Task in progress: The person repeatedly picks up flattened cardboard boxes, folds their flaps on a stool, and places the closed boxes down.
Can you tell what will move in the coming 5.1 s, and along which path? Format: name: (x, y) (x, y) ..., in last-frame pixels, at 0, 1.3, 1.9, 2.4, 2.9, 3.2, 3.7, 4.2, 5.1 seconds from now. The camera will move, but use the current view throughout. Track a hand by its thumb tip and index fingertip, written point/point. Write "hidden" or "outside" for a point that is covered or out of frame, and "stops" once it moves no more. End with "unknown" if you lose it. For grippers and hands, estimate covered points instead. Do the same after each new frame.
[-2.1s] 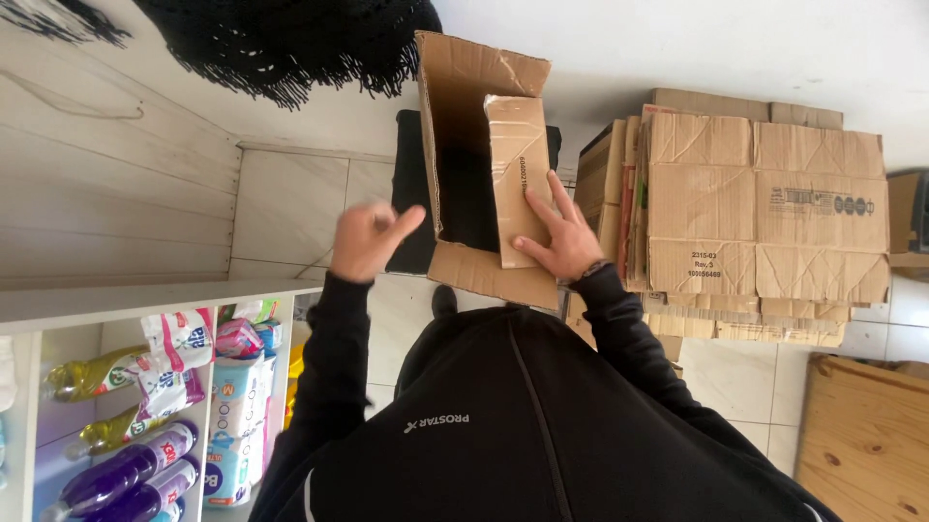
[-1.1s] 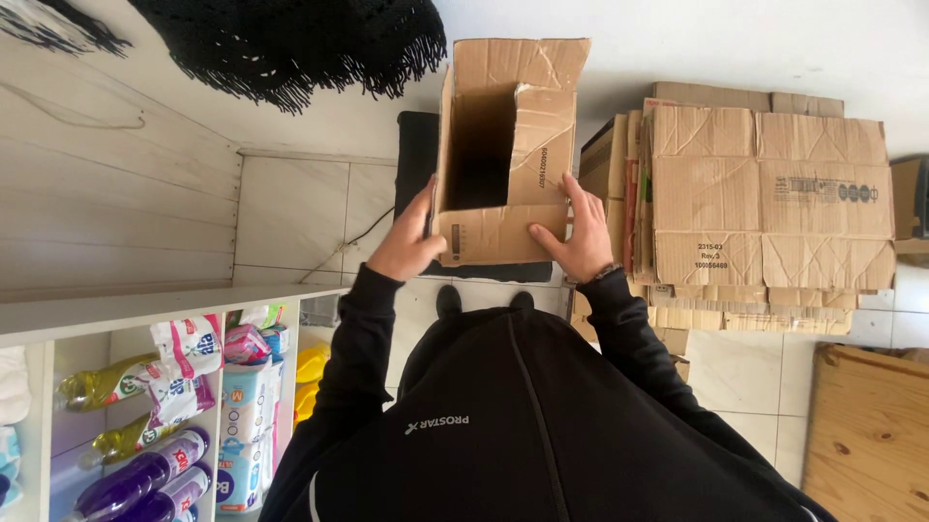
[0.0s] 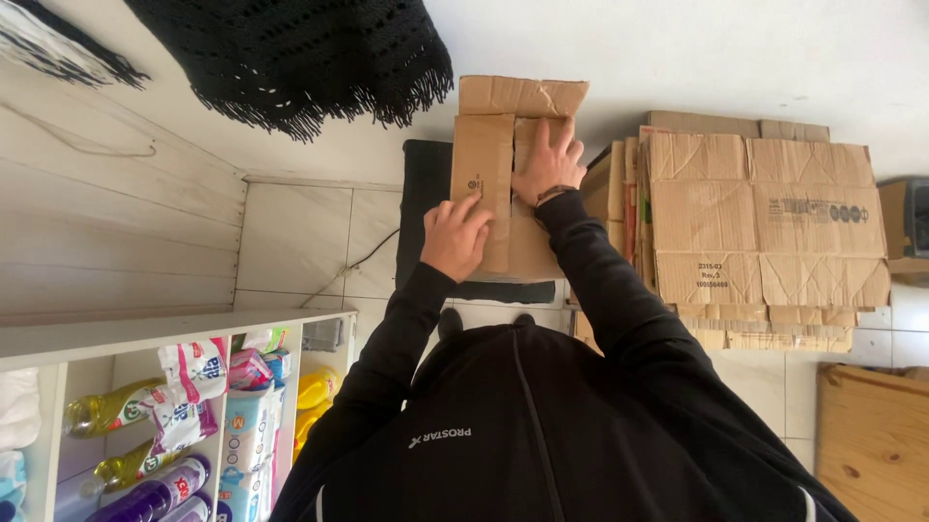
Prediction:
brown Topline cardboard box: (511, 188) (514, 207) (514, 211) (508, 209) (500, 210) (500, 208) (501, 207) (519, 213) (500, 182)
left hand: (484, 229)/(491, 220) (521, 139)/(527, 124) (527, 178)/(531, 167) (500, 180)/(527, 169) (498, 180)/(504, 171) (460, 171)/(437, 146) (431, 173)/(433, 178) (428, 220)/(438, 193) (425, 217)/(443, 193)
right hand: (514, 178)/(544, 123) (542, 174)/(550, 126) (548, 175)/(558, 127) (534, 171)/(545, 124) (506, 162)/(541, 125) (508, 163)/(557, 127) (565, 162)/(569, 170) (620, 213)/(582, 204) (541, 283)/(568, 214)

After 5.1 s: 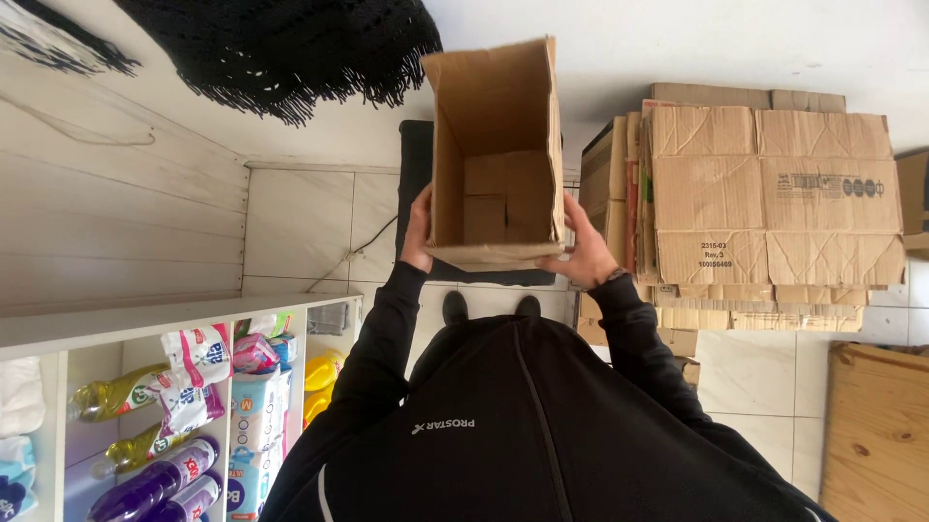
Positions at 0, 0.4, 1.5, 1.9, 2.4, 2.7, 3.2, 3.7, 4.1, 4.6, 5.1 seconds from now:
brown Topline cardboard box: (496, 162) (503, 188) (515, 193) (515, 195) (512, 195) (517, 197) (515, 200) (510, 216) (508, 226) (504, 226) (501, 225)
left hand: (420, 200)/(438, 175) (450, 222)/(443, 198) (491, 231)/(470, 175) (514, 235)/(498, 193) (498, 213)/(501, 196) (502, 203)/(506, 193) (512, 157)/(526, 123) (512, 156)/(519, 131) (493, 175)/(506, 163) (484, 205)/(496, 196) (483, 202)/(497, 191)
right hand: (540, 266)/(568, 194) (542, 272)/(562, 205) (535, 235)/(566, 196) (531, 216)/(565, 174) (513, 180)/(549, 129) (522, 181)/(558, 133) (531, 180)/(548, 135) (529, 185)/(550, 153) (533, 184)/(555, 159) (533, 190)/(549, 158) (533, 195)/(536, 157)

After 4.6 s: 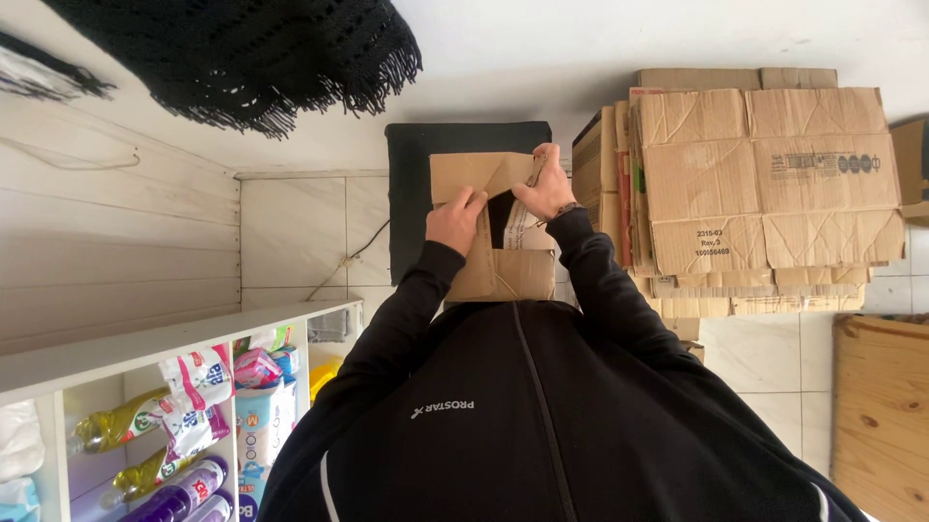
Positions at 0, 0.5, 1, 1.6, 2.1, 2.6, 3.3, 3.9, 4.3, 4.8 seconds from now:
brown Topline cardboard box: (493, 226) (491, 226) (497, 230) (494, 225) (477, 228) (490, 199) (512, 222) (521, 301) (655, 455) outside
left hand: (472, 206)/(484, 196) (471, 204)/(485, 191) (488, 207)/(504, 188) (450, 192)/(436, 172) (427, 228)/(431, 225) (432, 240)/(441, 228) (420, 271)/(425, 220) (426, 264)/(433, 243) (578, 360)/(604, 331) outside
right hand: (520, 188)/(535, 155) (521, 193)/(522, 154) (520, 186)/(530, 157) (506, 175)/(539, 171) (543, 230)/(534, 231) (562, 249)/(564, 214) (582, 288)/(647, 171) (630, 385)/(643, 332) outside outside

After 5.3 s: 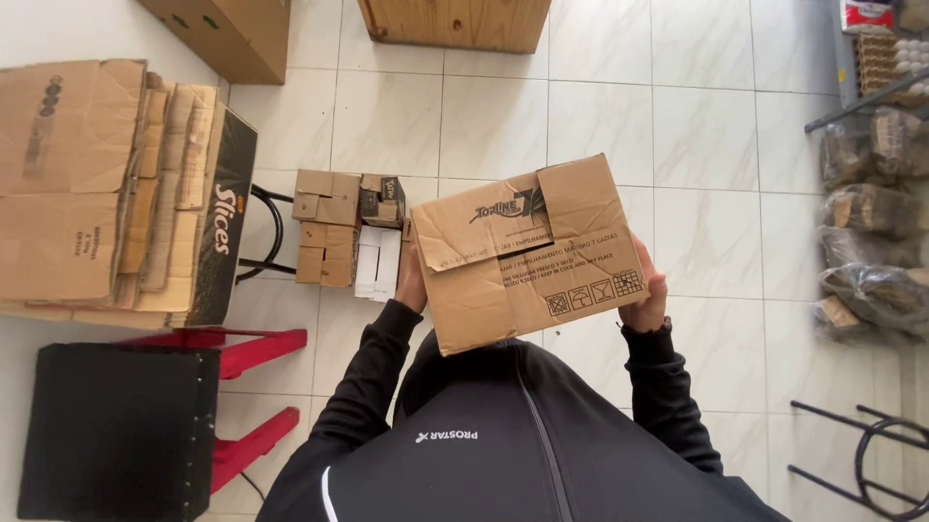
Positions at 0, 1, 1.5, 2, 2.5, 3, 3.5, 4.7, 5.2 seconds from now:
brown Topline cardboard box: (527, 252) (459, 70) (506, 116) (492, 156) (463, 178) (442, 186) (438, 188) (438, 196) (438, 196)
left hand: (419, 240)/(439, 217) (396, 158)/(400, 157) (489, 196)/(481, 195) (527, 213)/(505, 214) (490, 198)/(497, 199) (466, 209)/(478, 205) (463, 210)/(474, 207) (466, 199)/(479, 196) (448, 256)/(449, 235)
right hand: (666, 274)/(625, 223) outside (500, 71)/(473, 60) (489, 123)/(462, 108) (442, 178)/(425, 177) (428, 183)/(411, 180) (439, 181)/(427, 161) (518, 157)/(494, 147) (465, 189)/(438, 183)

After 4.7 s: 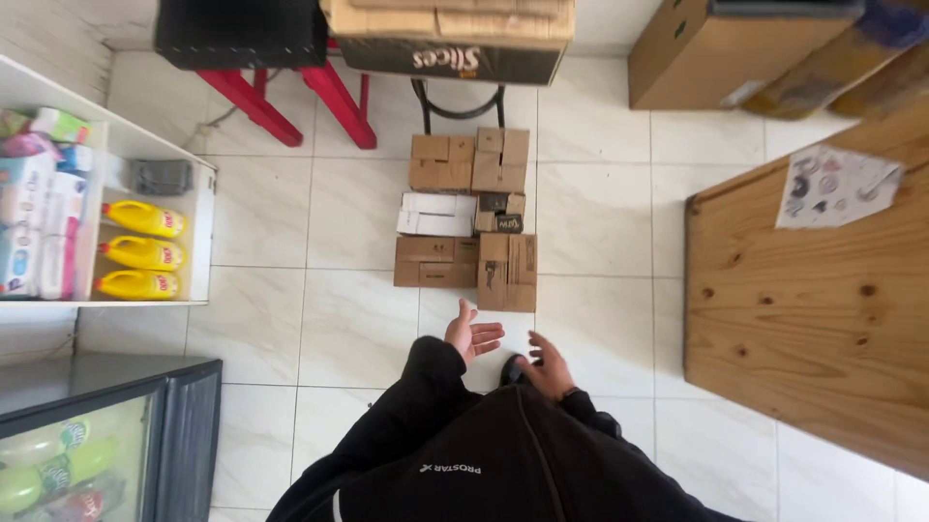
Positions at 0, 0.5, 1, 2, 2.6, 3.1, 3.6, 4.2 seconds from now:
left hand: (460, 297)/(475, 313) (372, 277)/(407, 279) (170, 222)/(221, 224) outside/(287, 14) outside outside outside outside
right hand: (514, 358)/(530, 331) (450, 295)/(460, 264) (329, 231)/(337, 205) outside outside outside outside outside

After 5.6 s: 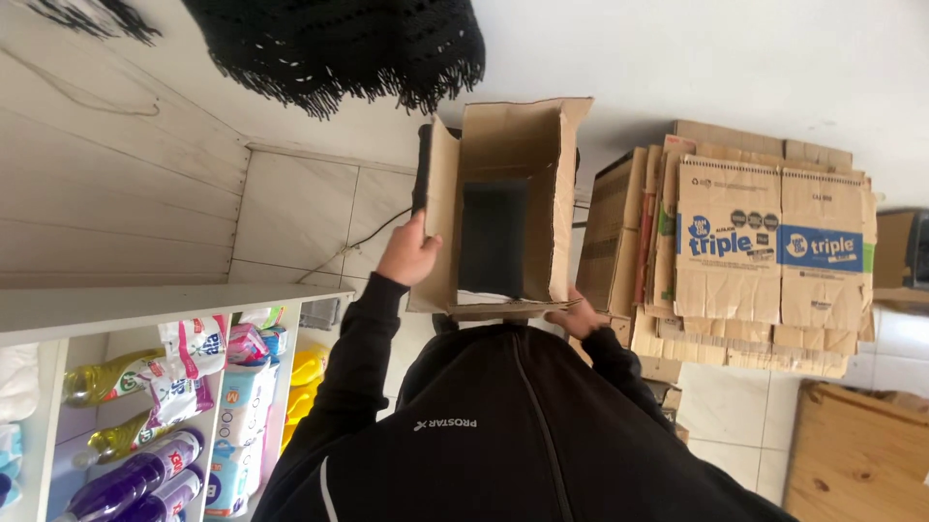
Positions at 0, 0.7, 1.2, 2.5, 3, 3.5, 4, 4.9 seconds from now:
brown cardboard box with black round symbols: (502, 210) (517, 194) (517, 205) (523, 203) (523, 213) (523, 220) (515, 227) (512, 226)
left hand: (436, 234)/(431, 212) (456, 219)/(450, 196) (461, 211)/(452, 188) (518, 242)/(516, 210) (502, 187)/(542, 152) (516, 166)/(555, 140) (515, 189)/(530, 181) (492, 211)/(497, 198)
right hand: (541, 318)/(551, 274) (528, 293)/(531, 240) (538, 264)/(553, 237) (526, 192)/(565, 132) (538, 189)/(559, 152) (544, 192)/(566, 157) (545, 196)/(563, 161) (528, 212)/(570, 174)

